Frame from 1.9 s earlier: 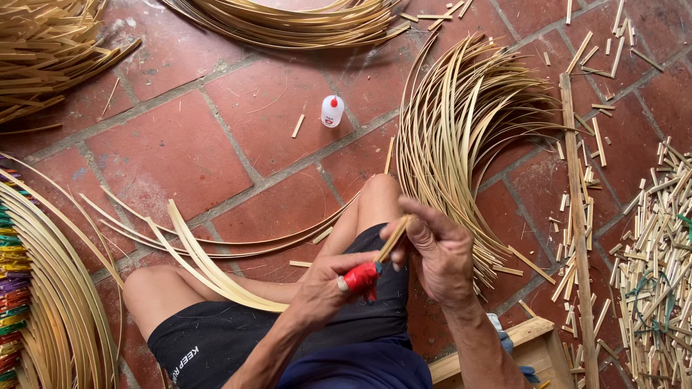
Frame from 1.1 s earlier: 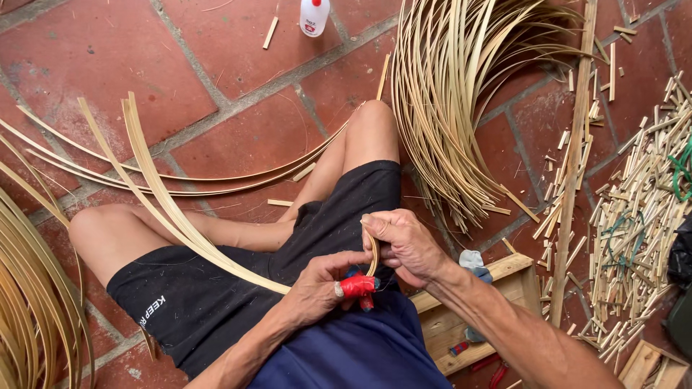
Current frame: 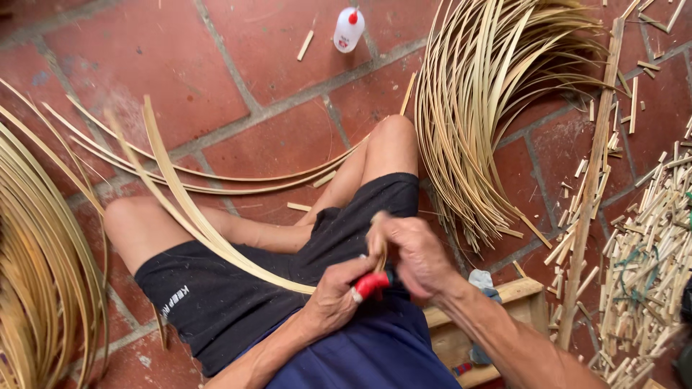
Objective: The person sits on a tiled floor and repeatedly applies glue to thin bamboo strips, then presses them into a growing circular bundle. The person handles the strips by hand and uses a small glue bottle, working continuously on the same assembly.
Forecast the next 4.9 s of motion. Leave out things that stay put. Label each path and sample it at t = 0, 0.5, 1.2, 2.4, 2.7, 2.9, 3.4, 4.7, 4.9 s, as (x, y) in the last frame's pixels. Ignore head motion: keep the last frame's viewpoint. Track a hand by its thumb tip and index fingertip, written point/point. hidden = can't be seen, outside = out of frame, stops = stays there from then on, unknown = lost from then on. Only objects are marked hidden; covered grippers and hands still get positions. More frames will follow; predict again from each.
small bunch of bamboo strips: (257, 272) (395, 176) hidden hidden hidden hidden hidden hidden hidden
small bunch of bamboo strips: (216, 185) (216, 185) (224, 205) (245, 317) (242, 310) (237, 303) (228, 312) (484, 187) (498, 119)
left hand: (381, 281)/(387, 268) (409, 303)/(425, 292) (312, 183)/(311, 182) (379, 277)/(397, 266) (369, 312)/(386, 292) (363, 322)/(380, 302) (359, 320)/(372, 309) (314, 290)/(309, 252) (302, 285)/(314, 243)
right hand: (385, 222)/(384, 253) (560, 224)/(547, 221) (477, 218)/(458, 221) (440, 238)/(405, 233) (390, 249)/(383, 274) (375, 258)/(375, 284) (400, 285)/(371, 308) (602, 250)/(585, 250) (523, 225)/(512, 218)

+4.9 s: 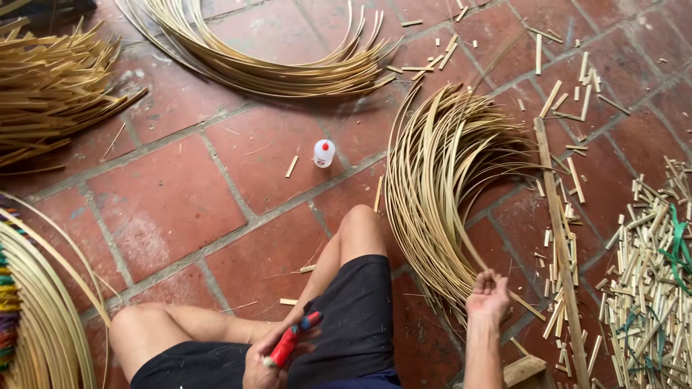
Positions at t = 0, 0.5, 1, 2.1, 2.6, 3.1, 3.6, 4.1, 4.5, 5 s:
large handful of curved bamboo strips: hidden hidden hidden outside outside outside (143, 193) (155, 186) (203, 242) (187, 240)
left hand: (278, 340)/(293, 300) (306, 319)/(324, 295) (235, 266)/(232, 255) outside outside outside (80, 156)/(119, 142) (105, 193)/(133, 164) (172, 239)/(174, 237) (186, 248)/(179, 232)
right hand: (513, 277)/(501, 271) (370, 312)/(364, 302) unknown

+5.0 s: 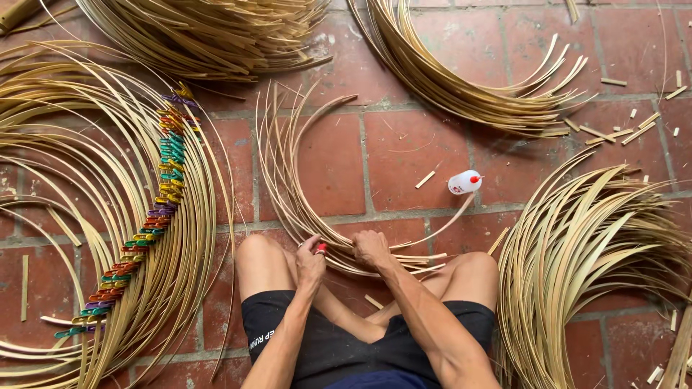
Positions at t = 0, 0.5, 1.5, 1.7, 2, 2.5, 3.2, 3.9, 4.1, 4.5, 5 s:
small bunch of bamboo strips: hidden hidden (410, 272) (430, 267) (364, 272) (355, 360) outside outside outside outside (354, 382)
left hand: (319, 250)/(319, 231) (335, 243)/(327, 226) (434, 268)/(439, 278) (459, 319)/(475, 278) (386, 293)/(378, 266) (423, 372)/(449, 368) outside outside outside outside outside
right hand: (353, 248)/(356, 245) (357, 247)/(362, 244) (423, 339)/(416, 332) (452, 357)/(453, 346) (433, 348)/(437, 344) (507, 382)/(538, 345) outside/(632, 357) outside outside outside (475, 369)/outside

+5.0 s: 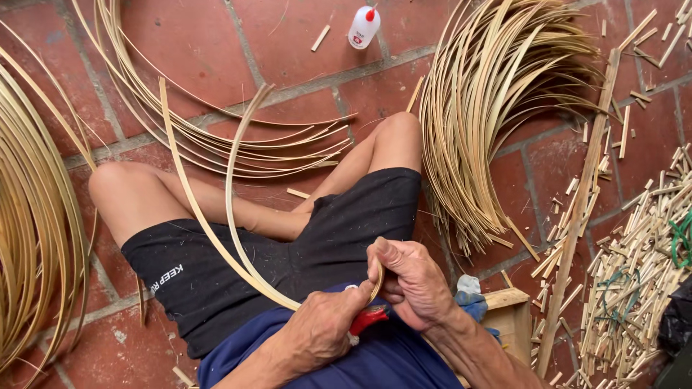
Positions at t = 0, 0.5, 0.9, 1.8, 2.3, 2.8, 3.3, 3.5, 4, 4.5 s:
small bunch of bamboo strips: (265, 290) (255, 286) (369, 212) hidden hidden hidden hidden hidden hidden hidden
small bunch of bamboo strips: hidden hidden hidden (235, 177) (234, 204) (254, 245) (256, 283) (247, 283) (244, 287) (246, 280)
left hand: (357, 322)/(373, 277) (364, 319)/(373, 277) (451, 320)/(476, 321) (296, 181)/(298, 175) (324, 200)/(327, 207) (349, 233)/(351, 243) (363, 251)/(380, 242) (355, 254)/(372, 245) (348, 282)/(362, 276) (370, 263)/(373, 246)
right hand: (385, 240)/(379, 274) (396, 245)/(382, 265) (600, 222)/(578, 227) (480, 246)/(465, 248) (360, 189)/(375, 163) (428, 183)/(437, 154) (426, 221)/(398, 221) (407, 216)/(377, 232) (365, 231)/(363, 258) (390, 233)/(383, 239)

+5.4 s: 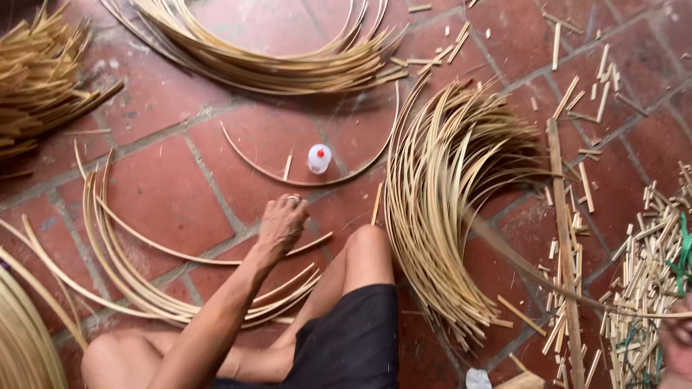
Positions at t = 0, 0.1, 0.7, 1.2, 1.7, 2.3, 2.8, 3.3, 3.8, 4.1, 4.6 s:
small bunch of bamboo strips: (508, 254) (520, 199) hidden hidden hidden hidden hidden hidden hidden hidden hidden
single curved bamboo strip: (319, 184) (319, 184) (196, 250) (180, 264) (161, 280) hidden hidden hidden hidden hidden hidden
small bunch of bamboo strips: hidden hidden hidden hidden hidden (176, 328) outside outside outside outside outside
left hand: (303, 217)/(302, 202) (310, 205)/(312, 189) (186, 261)/(184, 251) (273, 252)/(269, 245) (236, 287)/(239, 274) (267, 293)/(280, 289) (307, 342)/(318, 346) (326, 356)/(346, 352) (324, 378)/(336, 387) (333, 380)/outside (325, 377)/outside
right hand: outside/(691, 304) (690, 309)/(679, 312) (511, 300)/(497, 303) (446, 281)/(442, 276) (295, 265)/(296, 266) (323, 232)/(332, 200) (341, 288)/(341, 266) (340, 330)/(330, 294) (365, 348)/(326, 368) (348, 332)/(335, 372) (312, 320)/(327, 356)

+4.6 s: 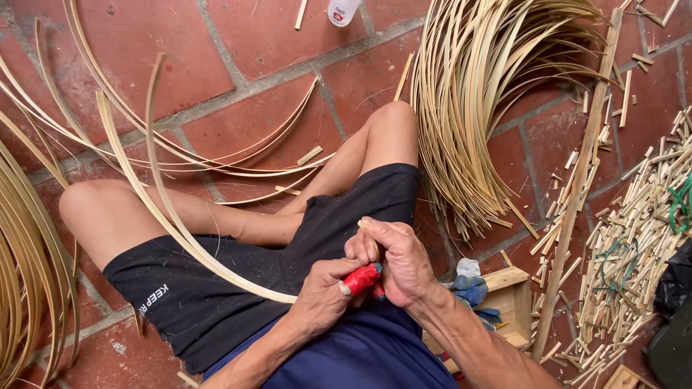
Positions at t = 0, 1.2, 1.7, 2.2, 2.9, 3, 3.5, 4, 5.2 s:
small bunch of bamboo strips: (232, 278) (470, 133) hidden hidden hidden hidden hidden hidden hidden
thin bunch of bamboo strips: hidden (197, 184) (171, 229) (201, 281) (218, 288) (221, 295) (216, 346) (515, 138) hidden
few curved bamboo strips: hidden hidden (183, 198) (183, 198) (183, 198) (183, 198) (183, 198) (199, 158) (198, 239)
left hand: (368, 269)/(375, 286) (299, 168)/(287, 148) (291, 218)/(303, 199) (344, 251)/(359, 228) (339, 302)/(355, 270) (339, 300)/(354, 272) (393, 293)/(398, 270) (311, 209)/(309, 161) (316, 212)/(324, 211)
right hand: (367, 211)/(377, 249) (531, 226)/(521, 221) (440, 208)/(439, 190) (391, 217)/(378, 195) (360, 232)/(356, 266) (350, 235)/(354, 269) (418, 230)/(396, 251) (558, 237)/(539, 224) (383, 185)/(390, 157)

